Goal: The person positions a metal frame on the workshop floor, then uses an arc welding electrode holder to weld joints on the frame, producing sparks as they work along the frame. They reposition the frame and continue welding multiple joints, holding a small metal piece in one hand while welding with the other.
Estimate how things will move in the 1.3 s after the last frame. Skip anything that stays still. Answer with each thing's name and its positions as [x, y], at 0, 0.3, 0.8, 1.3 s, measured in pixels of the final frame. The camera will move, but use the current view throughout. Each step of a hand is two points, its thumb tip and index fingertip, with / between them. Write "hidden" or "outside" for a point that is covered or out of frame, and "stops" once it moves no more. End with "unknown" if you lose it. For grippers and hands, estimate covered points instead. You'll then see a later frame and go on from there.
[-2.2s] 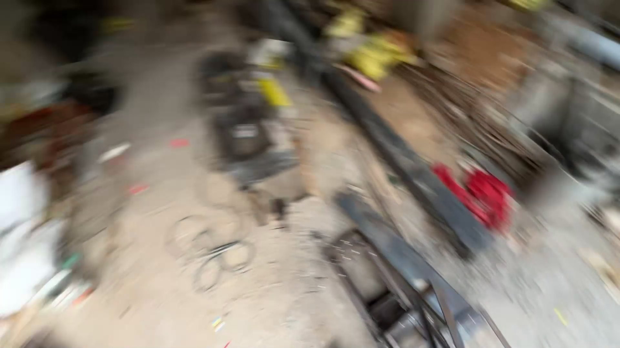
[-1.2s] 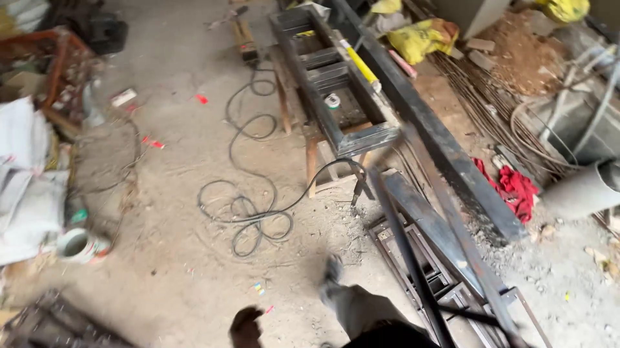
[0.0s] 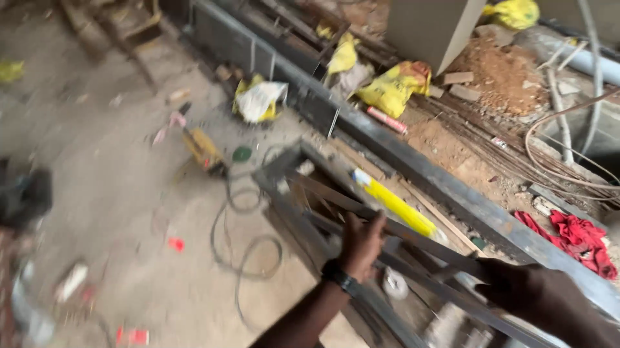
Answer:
rectangular steel frame with two crossbars: [426, 266] [386, 192] [366, 212] [375, 228]
left hand: [382, 211]/[365, 213] [352, 163]/[345, 167] [304, 187]/[296, 201] [292, 210]/[303, 190]
right hand: [481, 291]/[476, 263] [419, 233]/[420, 208] [342, 238]/[346, 224] [378, 288]/[418, 269]

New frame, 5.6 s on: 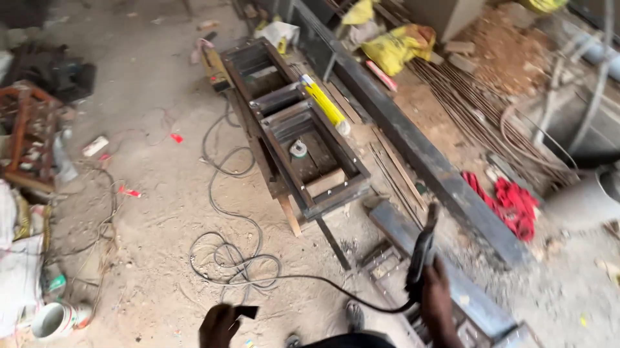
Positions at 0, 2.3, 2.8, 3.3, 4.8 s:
thin grey welding rod: hidden [286, 2] [308, 63] [343, 189] [274, 151]
right hand: [421, 264]/[420, 252] outside [312, 61]/[306, 60] [341, 200]/[338, 202] [279, 163]/[279, 161]

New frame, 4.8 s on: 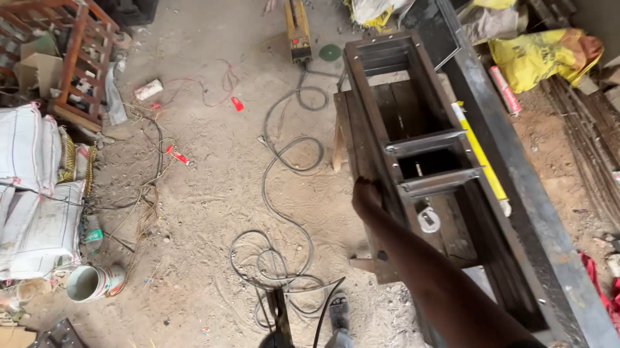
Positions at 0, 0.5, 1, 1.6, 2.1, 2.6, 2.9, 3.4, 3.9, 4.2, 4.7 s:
black electrode holder with cable: hidden hidden [410, 317] outside outside outside outside outside outside outside outside
thin grey welding rod: [356, 174] [359, 168] [354, 255] outside outside outside outside outside outside outside outside
right hand: [358, 190]/[358, 187] [348, 188]/[354, 179] [388, 336]/[385, 330] outside outside outside outside outside outside outside outside

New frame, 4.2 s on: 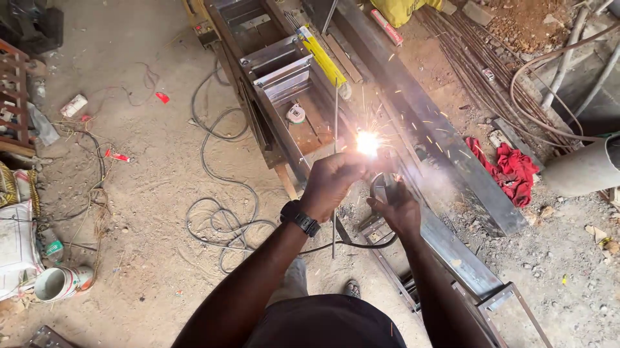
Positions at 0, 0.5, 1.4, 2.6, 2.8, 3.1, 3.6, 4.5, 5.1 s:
black electrode holder with cable: [385, 186] [384, 185] [385, 186] [387, 185] [387, 185] [386, 186] [385, 186] [388, 184] [366, 204]
small dark welding glass piece: [378, 165] [380, 165] [385, 168] [382, 168] [380, 168] [381, 168] [383, 169] [376, 167] [352, 145]
thin grey welding rod: [335, 170] [335, 169] [335, 170] [335, 170] [334, 170] [334, 170] [335, 171] [330, 175] [306, 153]
left hand: [363, 169]/[367, 165] [362, 167]/[366, 164] [362, 172]/[365, 167] [361, 170]/[364, 167] [360, 171]/[364, 168] [361, 171]/[365, 166] [362, 172]/[365, 167] [357, 173]/[359, 169] [333, 148]/[333, 142]
right hand: [370, 201]/[385, 189] [372, 198]/[383, 185] [373, 197]/[383, 184] [375, 195]/[387, 187] [375, 196]/[386, 186] [375, 197]/[389, 188] [374, 198]/[387, 187] [373, 198]/[390, 182] [370, 201]/[367, 204]

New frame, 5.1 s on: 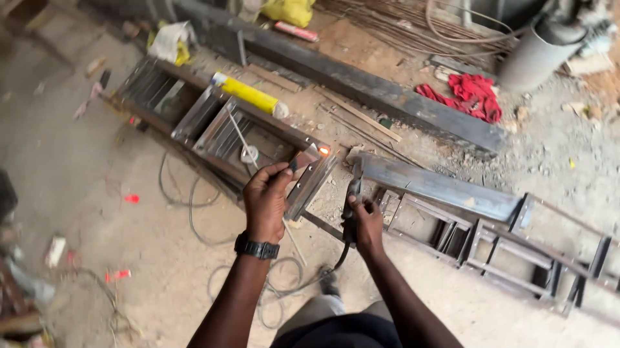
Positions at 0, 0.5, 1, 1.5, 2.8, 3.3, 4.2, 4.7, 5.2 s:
small dark welding glass piece: [305, 159] [309, 158] [354, 184] [358, 185] [353, 167] [357, 183] [333, 151] [362, 186] [359, 185]
thin grey welding rod: [266, 189] [270, 177] [307, 180] [312, 181] [304, 172] [312, 175] [291, 168] [318, 177] [314, 176]
left hand: [288, 171]/[287, 165] [292, 170]/[292, 161] [330, 184]/[333, 177] [337, 186]/[341, 179] [329, 172]/[331, 164] [336, 184]/[341, 176] [316, 161]/[316, 155] [341, 184]/[345, 176] [338, 185]/[342, 175]
right hand: [353, 197]/[353, 200] [347, 203]/[351, 204] [344, 201]/[353, 202] [342, 202]/[351, 202] [342, 203]/[350, 204] [342, 204]/[351, 204] [340, 206]/[357, 206] stops

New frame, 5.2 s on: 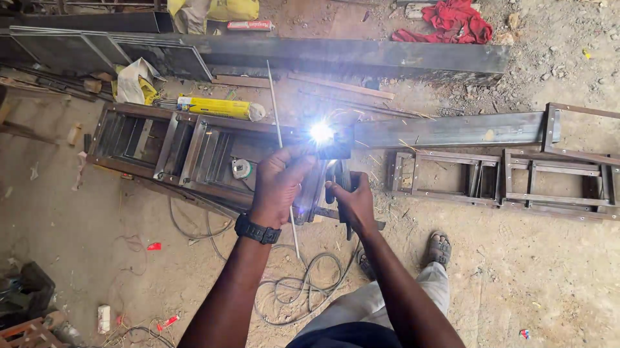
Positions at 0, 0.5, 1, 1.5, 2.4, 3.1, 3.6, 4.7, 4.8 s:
black electrode holder with cable: [339, 178] [338, 179] [338, 180] [338, 181] [339, 181] [338, 184] [339, 185] [363, 192] [370, 201]
small dark welding glass piece: [334, 152] [332, 153] [332, 155] [331, 155] [330, 155] [334, 158] [335, 157] [294, 175] [278, 194]
thin grey welding rod: [283, 159] [282, 161] [282, 162] [282, 163] [279, 162] [283, 162] [284, 162] [254, 191] [238, 198]
left hand: [311, 160]/[313, 148] [310, 162]/[312, 152] [309, 164]/[311, 155] [309, 165]/[311, 154] [305, 163]/[305, 153] [311, 167]/[313, 157] [312, 166]/[314, 157] [277, 184]/[279, 177] [263, 202]/[267, 197]
right hand: [329, 184]/[347, 177] [329, 186]/[346, 180] [330, 186]/[345, 180] [329, 187]/[346, 182] [329, 187]/[347, 181] [329, 189]/[345, 183] [330, 190]/[345, 183] [357, 198]/[364, 184] [367, 207]/[370, 194]

